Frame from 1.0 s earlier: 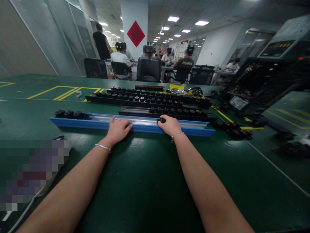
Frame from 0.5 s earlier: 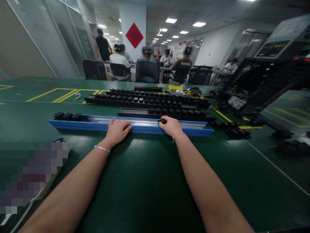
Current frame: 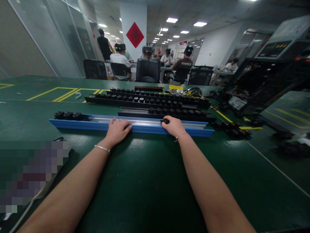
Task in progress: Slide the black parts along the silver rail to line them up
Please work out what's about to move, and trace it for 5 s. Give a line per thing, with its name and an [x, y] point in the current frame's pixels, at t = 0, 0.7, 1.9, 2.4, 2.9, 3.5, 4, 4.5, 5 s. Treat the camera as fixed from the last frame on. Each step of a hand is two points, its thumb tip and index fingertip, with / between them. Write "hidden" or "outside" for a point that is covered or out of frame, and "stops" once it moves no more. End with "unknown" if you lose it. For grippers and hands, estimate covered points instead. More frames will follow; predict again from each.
black plastic fan-like part: [166, 121] [168, 122] [176, 122] [177, 122] [179, 122] [181, 123] [183, 123] [186, 124] [188, 124]
right hand: [163, 123]/[162, 120] [165, 123]/[165, 120] [173, 124]/[172, 121] [175, 124]/[175, 121] [176, 124]/[176, 121] [178, 124]/[178, 121] [180, 124]/[179, 121] [183, 125]/[182, 121] [185, 125]/[184, 121]

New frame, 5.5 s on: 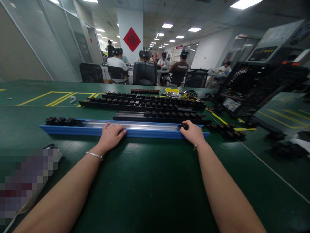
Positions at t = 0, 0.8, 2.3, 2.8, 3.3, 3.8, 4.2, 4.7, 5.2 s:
black plastic fan-like part: [185, 126] [190, 127] [195, 127] [198, 127] [200, 127] [203, 128] [205, 127] [208, 127] [212, 128]
right hand: [182, 128]/[182, 124] [186, 128]/[185, 125] [192, 128]/[190, 124] [195, 129]/[193, 124] [197, 129]/[195, 124] [199, 129]/[198, 124] [201, 129]/[200, 124] [203, 129]/[203, 123] [207, 129]/[208, 125]

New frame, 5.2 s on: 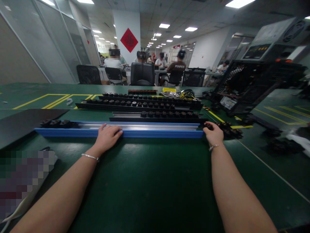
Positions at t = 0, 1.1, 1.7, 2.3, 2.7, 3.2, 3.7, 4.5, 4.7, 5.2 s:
black plastic fan-like part: [209, 127] [219, 130] hidden hidden hidden hidden hidden hidden hidden hidden
black plastic fan-like part: [66, 124] [66, 124] [66, 124] [67, 123] [70, 124] [79, 125] [82, 125] [88, 124] [88, 124] [91, 124]
left hand: [122, 131]/[122, 131] [122, 131]/[122, 131] [116, 126]/[113, 120] [91, 124]/[74, 121] [92, 124]/[81, 124] [91, 123]/[83, 124] [93, 123]/[85, 124] [96, 123]/[91, 123] [96, 123]/[92, 123] [98, 124]/[84, 119]
right hand: [204, 128]/[204, 123] [218, 132]/[220, 127] [183, 129]/[179, 124] [181, 131]/[179, 127] [182, 133]/[183, 133] [185, 132]/[189, 127] [187, 131]/[191, 130] stops

